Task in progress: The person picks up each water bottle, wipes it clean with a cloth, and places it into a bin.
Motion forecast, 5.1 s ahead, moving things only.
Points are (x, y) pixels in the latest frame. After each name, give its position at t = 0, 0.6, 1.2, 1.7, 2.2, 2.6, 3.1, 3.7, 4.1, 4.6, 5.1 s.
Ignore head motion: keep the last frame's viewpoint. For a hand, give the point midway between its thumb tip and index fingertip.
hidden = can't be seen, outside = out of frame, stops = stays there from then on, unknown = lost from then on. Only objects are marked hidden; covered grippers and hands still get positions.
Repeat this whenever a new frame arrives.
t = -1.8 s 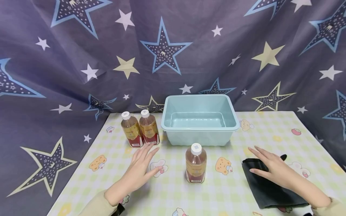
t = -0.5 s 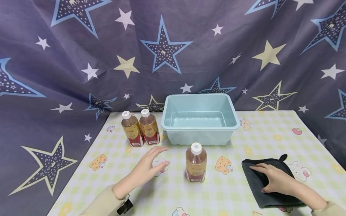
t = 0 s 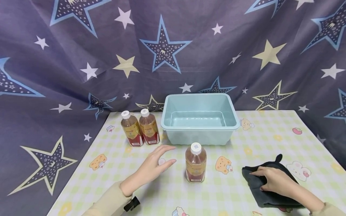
dark gray cloth: (269, 185) (265, 185) (254, 180) (243, 177) (233, 174) (222, 171) (216, 168) (213, 169) (210, 170) (214, 178) (217, 181)
left hand: (171, 153) (179, 150) (188, 149) (192, 149) stops
right hand: (248, 181) (246, 173) (237, 164) (228, 160) (220, 157) (211, 153) (205, 153) (205, 154) (206, 155) (205, 161) (204, 164)

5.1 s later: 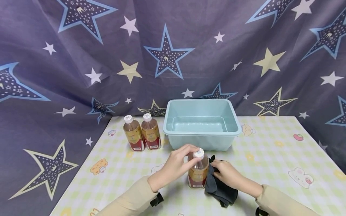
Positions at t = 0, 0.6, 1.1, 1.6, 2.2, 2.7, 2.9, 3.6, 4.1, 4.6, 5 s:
dark gray cloth: (220, 186) (217, 181) (216, 176) (214, 177) (218, 186) (219, 189) (219, 189) (217, 179) (214, 176) (216, 182) (218, 187)
right hand: (207, 169) (208, 163) (208, 159) (209, 162) (207, 168) (207, 171) (207, 171) (209, 162) (209, 161) (208, 165) (207, 169)

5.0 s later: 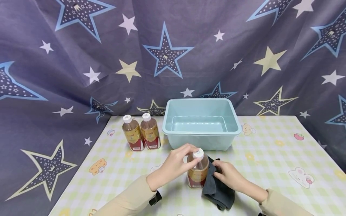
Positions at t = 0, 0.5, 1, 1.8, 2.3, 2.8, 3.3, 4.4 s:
dark gray cloth: (217, 187) (220, 182) (223, 180) (224, 181) (222, 178) (220, 173) (218, 169) (213, 172)
right hand: (207, 169) (213, 166) (220, 166) (219, 167) (218, 163) (218, 159) (215, 155) (208, 160)

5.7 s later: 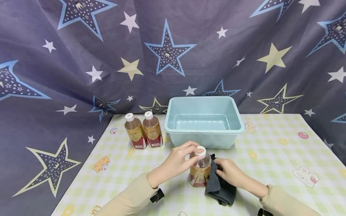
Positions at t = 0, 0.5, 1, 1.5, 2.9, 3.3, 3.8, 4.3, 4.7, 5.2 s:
dark gray cloth: (219, 184) (219, 184) (217, 177) (218, 174) (219, 188) (220, 186) (217, 175) (217, 173) (218, 179) (219, 184)
right hand: (208, 167) (208, 166) (210, 160) (210, 158) (209, 170) (209, 167) (210, 159) (209, 159) (210, 164) (209, 168)

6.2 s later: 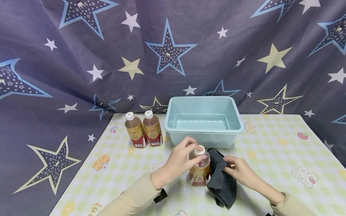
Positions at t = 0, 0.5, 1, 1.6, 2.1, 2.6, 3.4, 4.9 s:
dark gray cloth: (222, 179) (222, 178) (222, 178) (222, 178) (221, 177) (221, 171) (215, 171) (216, 189)

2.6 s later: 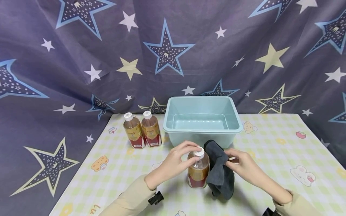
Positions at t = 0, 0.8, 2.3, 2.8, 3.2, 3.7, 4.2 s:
dark gray cloth: (220, 171) (213, 171) (215, 189) (215, 183) (213, 178) stops
right hand: (216, 158) (209, 158) (207, 172) (209, 167) (207, 162) stops

